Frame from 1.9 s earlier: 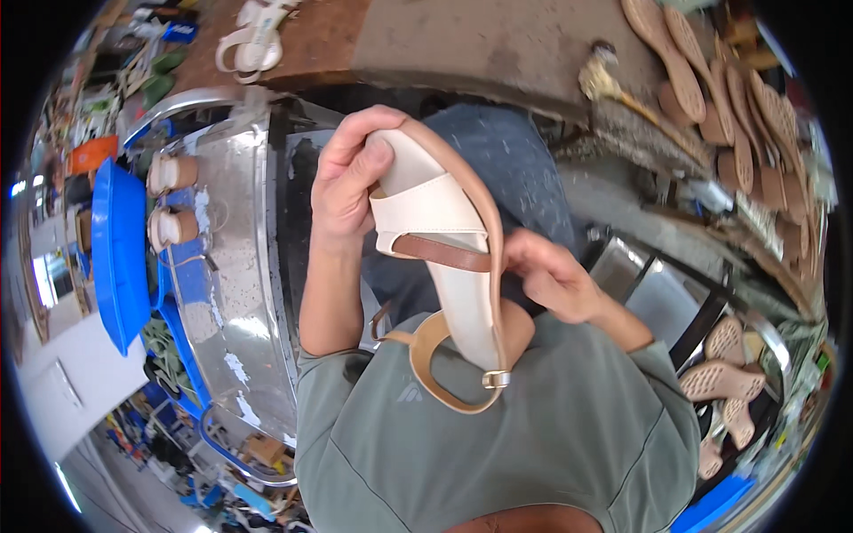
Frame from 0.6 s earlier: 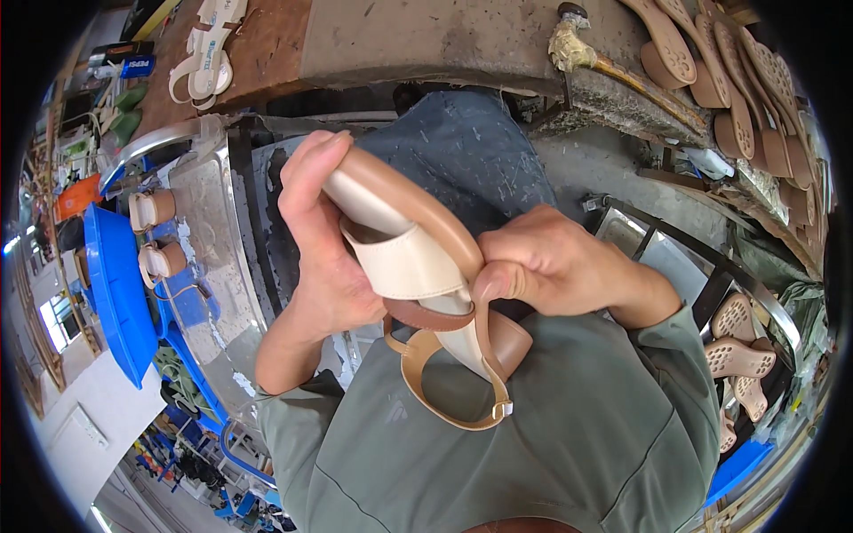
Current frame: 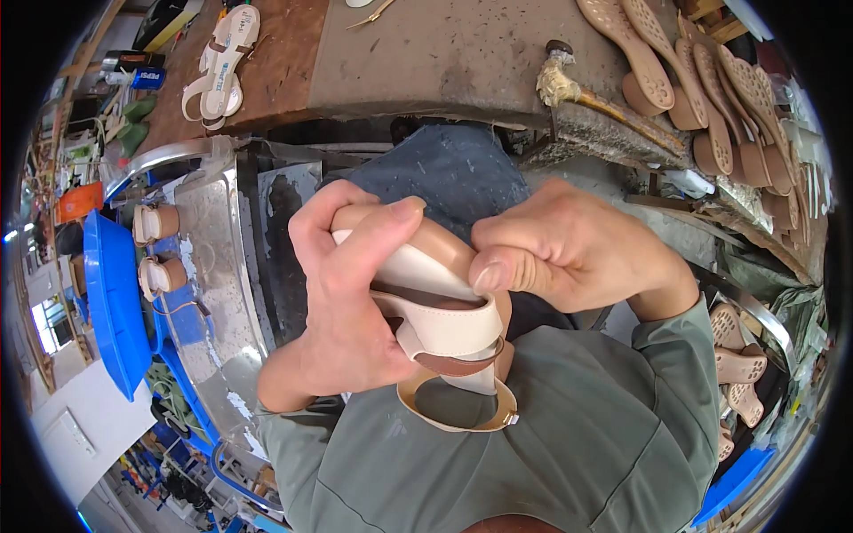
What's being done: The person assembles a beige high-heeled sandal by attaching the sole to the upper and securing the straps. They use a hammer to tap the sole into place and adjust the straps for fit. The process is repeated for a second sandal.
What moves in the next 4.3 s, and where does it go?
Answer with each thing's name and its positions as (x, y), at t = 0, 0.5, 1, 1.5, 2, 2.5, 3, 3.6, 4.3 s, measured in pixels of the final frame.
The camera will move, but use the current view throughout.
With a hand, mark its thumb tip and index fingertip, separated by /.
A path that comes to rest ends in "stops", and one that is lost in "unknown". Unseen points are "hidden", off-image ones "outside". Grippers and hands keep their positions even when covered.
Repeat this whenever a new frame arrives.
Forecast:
beige high-heeled sandal: (440, 306) (468, 291) (438, 295) (435, 306) (441, 318) (452, 309) (489, 279) (472, 308) (461, 319)
left hand: (477, 319)/(417, 213) (494, 299)/(462, 176) (435, 273)/(363, 185) (449, 304)/(332, 192) (452, 310)/(331, 199) (472, 368)/(385, 170) (388, 210)/(507, 179) (411, 262)/(523, 224) (384, 203)/(484, 155)
right hand: (480, 280)/(498, 282) (466, 224)/(498, 240) (492, 330)/(487, 319) (479, 341)/(464, 333) (486, 317)/(479, 316) (491, 282)/(461, 209) (471, 224)/(434, 158) (465, 272)/(434, 189) (435, 292)/(401, 146)

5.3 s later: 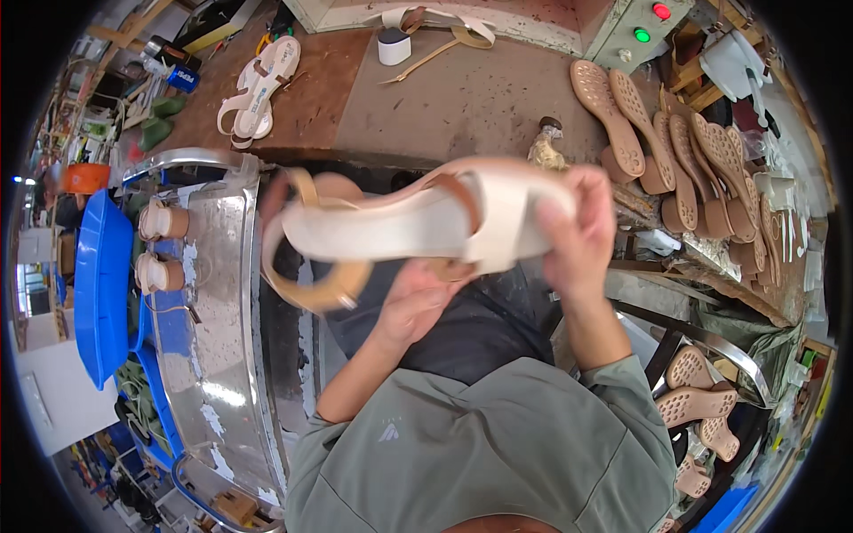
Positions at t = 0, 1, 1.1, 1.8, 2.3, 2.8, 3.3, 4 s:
beige high-heeled sandal: (420, 224) (414, 303) (418, 303) (407, 308) (420, 284) (433, 304) (426, 332) (413, 308)
hammer with tape-wrapped head: (546, 149) (546, 149) (546, 149) (542, 163) (549, 155) (629, 220) (535, 345) (524, 328)
left hand: (431, 282)/(448, 224) (449, 366)/(414, 288) (449, 357)/(416, 291) (412, 327)/(411, 269) (433, 313)/(419, 268) (459, 329)/(424, 260) (453, 371)/(417, 284) (439, 340)/(407, 255)
right hand: (539, 209)/(560, 179) (465, 366)/(482, 376) (466, 360)/(485, 372) (562, 159)/(528, 133) (567, 153)/(547, 130) (651, 223)/(631, 180) (572, 378)/(528, 332) (549, 370)/(518, 330)

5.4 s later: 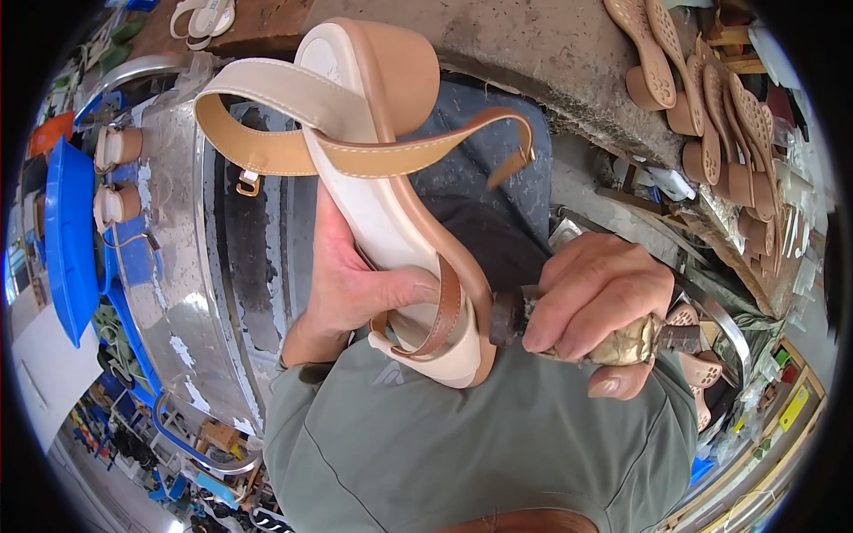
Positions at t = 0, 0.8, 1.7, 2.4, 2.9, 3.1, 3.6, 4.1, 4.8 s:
beige high-heeled sandal: (389, 220) (369, 223) (358, 217) (314, 173) (330, 186) (335, 118) (431, 171) (469, 202) (397, 249)
hammer with tape-wrapped head: (606, 336) (592, 342) (544, 57) (585, 28) stops
left hand: (439, 283)/(374, 150) (411, 243)/(355, 173) (381, 249)/(357, 178) (323, 211)/(310, 129) (321, 217)/(325, 133) (363, 126)/(362, 103) (458, 193)/(461, 153) (365, 176)/(457, 121) (335, 218)/(414, 117)
right hand: (588, 387)/(571, 346) (572, 382)/(553, 346) (545, 54)/(531, 21) (492, 214)/(512, 172) (493, 217)/(496, 230) (516, 220)/(511, 172) (585, 65)/(525, 20) (500, 217)/(466, 69) (388, 227)/(381, 145)

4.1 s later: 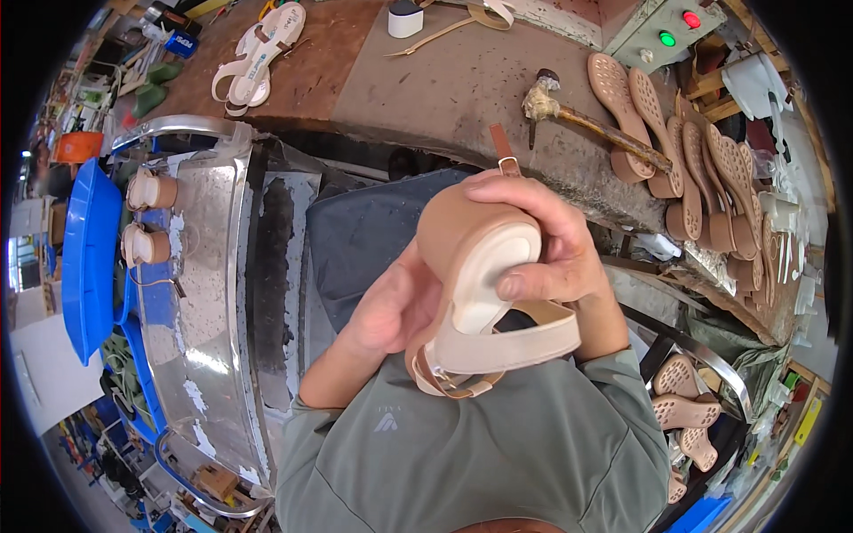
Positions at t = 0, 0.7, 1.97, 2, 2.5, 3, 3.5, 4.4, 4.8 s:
beige high-heeled sandal: (473, 286) (421, 320) (406, 299) (408, 300) (405, 309) (400, 315) (398, 253) (396, 239) (405, 267)
hammer with tape-wrapped head: (570, 116) (570, 116) (570, 116) (570, 116) (570, 116) (570, 116) (563, 111) (541, 268) (548, 313)
left hand: (400, 267)/(465, 218) (380, 297)/(432, 216) (395, 299)/(375, 298) (393, 300)/(375, 300) (377, 302)/(360, 298) (395, 353)/(304, 223) (405, 270)/(422, 239) (388, 264)/(402, 213) (402, 225)/(396, 176)
right hand: (496, 297)/(472, 189) (415, 304)/(414, 249) (414, 362)/(390, 297) (414, 362)/(391, 298) (463, 344)/(392, 318) (453, 341)/(418, 302) (574, 130)/(546, 101) (519, 321)/(549, 261) (524, 359)/(558, 335)

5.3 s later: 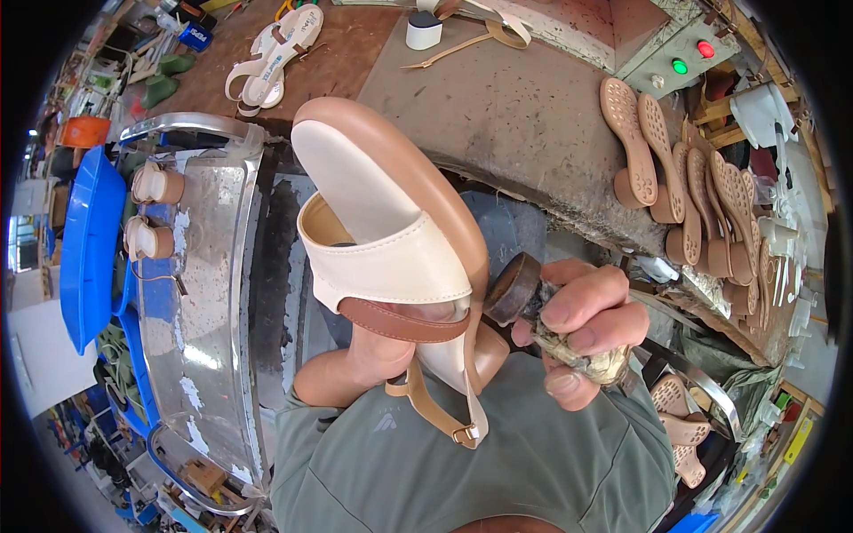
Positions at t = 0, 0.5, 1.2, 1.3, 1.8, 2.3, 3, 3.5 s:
beige high-heeled sandal: (407, 260) (431, 267) (413, 266) (402, 270) (360, 243) (363, 260) (355, 343) (349, 398)
hammer with tape-wrapped head: (566, 340) (582, 351) (587, 239) (543, 165) (580, 152) stops
left hand: (432, 306)/(427, 255) (469, 317)/(463, 271) (414, 313)/(418, 258) (394, 324)/(401, 270) (365, 271)/(384, 244) (391, 284)/(390, 260) (316, 394)/(253, 274) (289, 394)/(247, 356)
right hand: (544, 379)/(578, 341) (542, 385)/(588, 358) (547, 224)/(556, 193) (547, 156)/(529, 132) (475, 330)/(431, 255) (431, 318)/(402, 284) (409, 365)/(389, 292) (410, 418)/(383, 349)

